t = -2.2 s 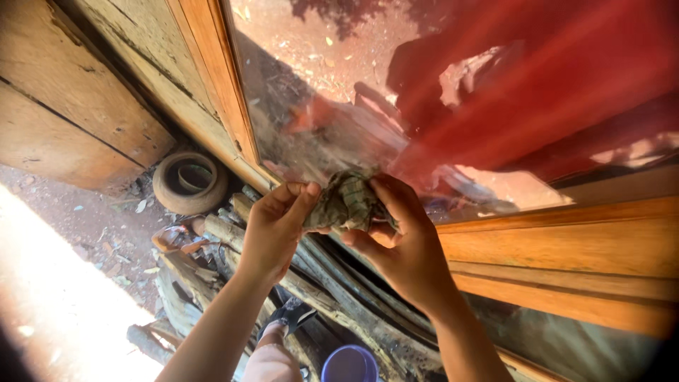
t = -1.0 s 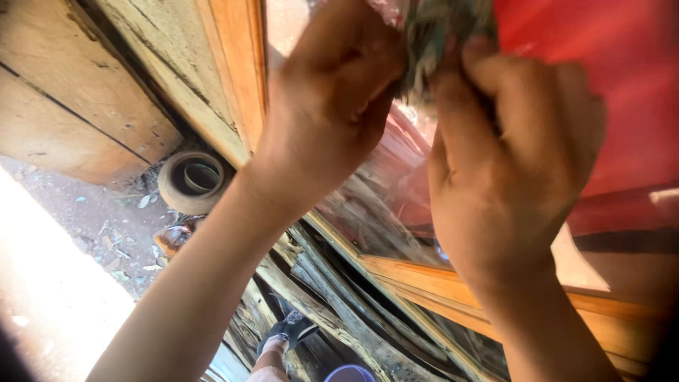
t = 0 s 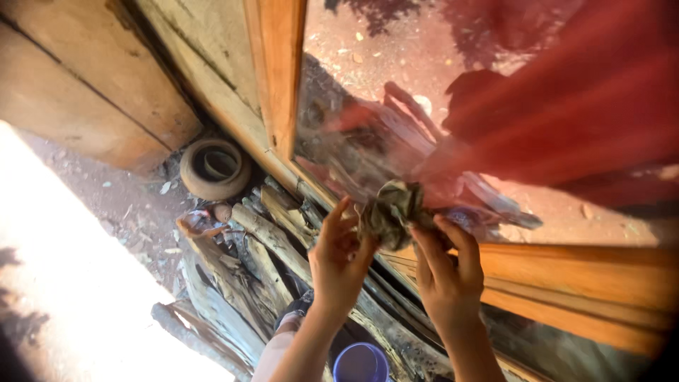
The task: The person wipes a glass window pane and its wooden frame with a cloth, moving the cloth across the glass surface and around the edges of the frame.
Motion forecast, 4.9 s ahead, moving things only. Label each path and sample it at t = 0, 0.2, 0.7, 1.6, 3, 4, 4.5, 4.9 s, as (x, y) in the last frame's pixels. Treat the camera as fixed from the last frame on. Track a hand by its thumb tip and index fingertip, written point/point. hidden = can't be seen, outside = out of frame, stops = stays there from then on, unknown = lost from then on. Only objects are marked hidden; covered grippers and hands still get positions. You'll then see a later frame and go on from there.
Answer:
crumpled olive-green cloth: (390, 214) (478, 252) outside outside hidden (357, 104) (342, 143) (357, 190)
left hand: (374, 237)/(361, 209) (454, 301)/(465, 261) outside outside unknown
right hand: (420, 239)/(419, 224) (479, 314)/(484, 294) outside outside unknown

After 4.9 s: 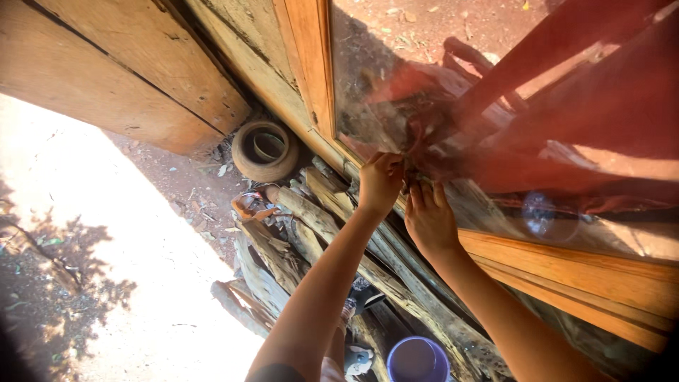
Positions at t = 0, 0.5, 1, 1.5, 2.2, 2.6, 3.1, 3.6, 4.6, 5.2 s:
crumpled olive-green cloth: (412, 175) (457, 211) (486, 179) (412, 189) (587, 226) (486, 217) (447, 218) (420, 212) (552, 237) (455, 223)
left hand: (397, 163)/(401, 154) (426, 212)/(419, 195) (453, 170)/(463, 160) (403, 188)/(400, 182) (541, 226)/(549, 215) (468, 207)/(469, 204) (430, 214)/(434, 209) (409, 213)/(410, 205) (525, 238)/(532, 229) (450, 227)/(453, 224)
right hand: (410, 203)/(416, 194) (442, 231)/(470, 216) (474, 199)/(487, 190) (419, 202)/(422, 201) (604, 255)/(600, 254) (510, 231)/(509, 230) (463, 227)/(462, 226) (436, 224)/(433, 221) (564, 270)/(559, 262) (464, 238)/(461, 235)

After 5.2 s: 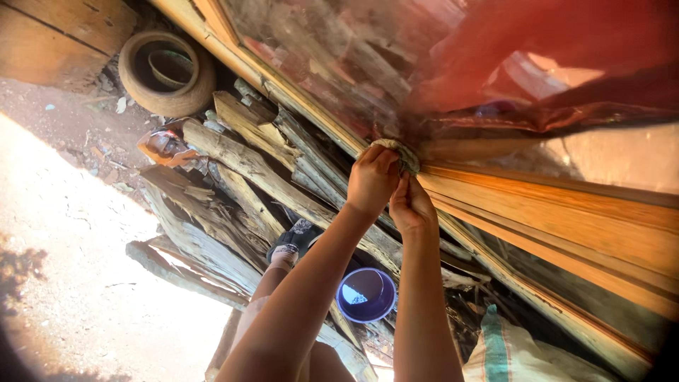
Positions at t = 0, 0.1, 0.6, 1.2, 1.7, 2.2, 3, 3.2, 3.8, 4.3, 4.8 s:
crumpled olive-green cloth: (400, 155) (396, 155) (368, 153) (416, 70) (335, 44) (338, 122) outside (274, 49) outside outside (288, 84)
left hand: (392, 162)/(395, 158) (385, 159)/(387, 155) (358, 157)/(350, 152) (398, 116)/(369, 67) (304, 45)/(299, 37) (326, 128)/(315, 114) outside (272, 41)/(270, 45) outside outside (288, 89)/(276, 84)
right hand: (410, 172)/(407, 169) (403, 168)/(399, 165) (379, 161)/(374, 157) (433, 118)/(409, 94) (350, 71)/(347, 60) (355, 138)/(344, 129) (327, 35)/(323, 25) (305, 64)/(302, 54) outside outside (280, 111)/(297, 87)

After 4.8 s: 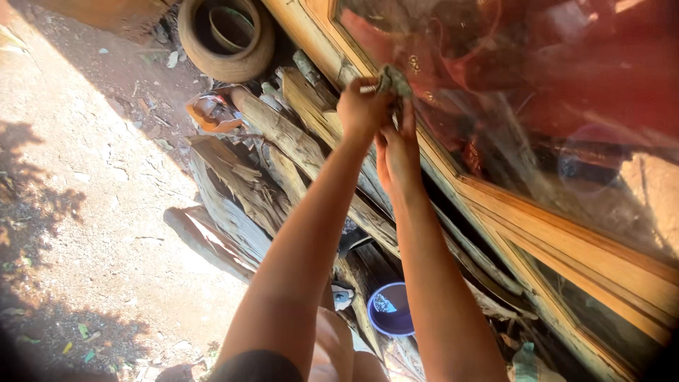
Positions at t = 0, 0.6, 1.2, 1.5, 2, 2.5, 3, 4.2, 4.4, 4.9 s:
crumpled olive-green cloth: (392, 85) outside (410, 117) (410, 114) (398, 61) (386, 8) (442, 139) (426, 112) (435, 132) (495, 130)
left hand: (389, 90)/(372, 81) outside (405, 114)/(398, 108) (418, 121)/(398, 109) outside (380, 15)/(371, 4) (429, 144)/(412, 113) (419, 108)/(411, 107) (432, 127)/(420, 124) (487, 137)/(478, 122)
right hand: (381, 119)/(402, 91) (540, 14)/outside (406, 122)/(409, 106) (415, 143)/(423, 116) outside (401, 44)/(391, 15) (476, 155)/(476, 144) (440, 139)/(437, 133) (444, 150)/(445, 142) (517, 176)/(502, 152)

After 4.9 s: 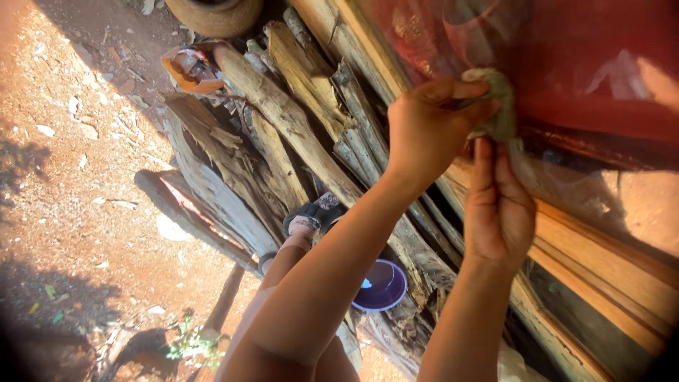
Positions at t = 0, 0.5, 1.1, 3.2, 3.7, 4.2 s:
crumpled olive-green cloth: (492, 103) (438, 135) (454, 126) hidden hidden (416, 59)
left hand: (484, 109)/(476, 93) (437, 129)/(423, 119) (452, 128)/(438, 111) (367, 26)/(363, 24) unknown
right hand: (508, 154)/(497, 128) (445, 153)/(447, 136) (471, 154)/(468, 131) unknown

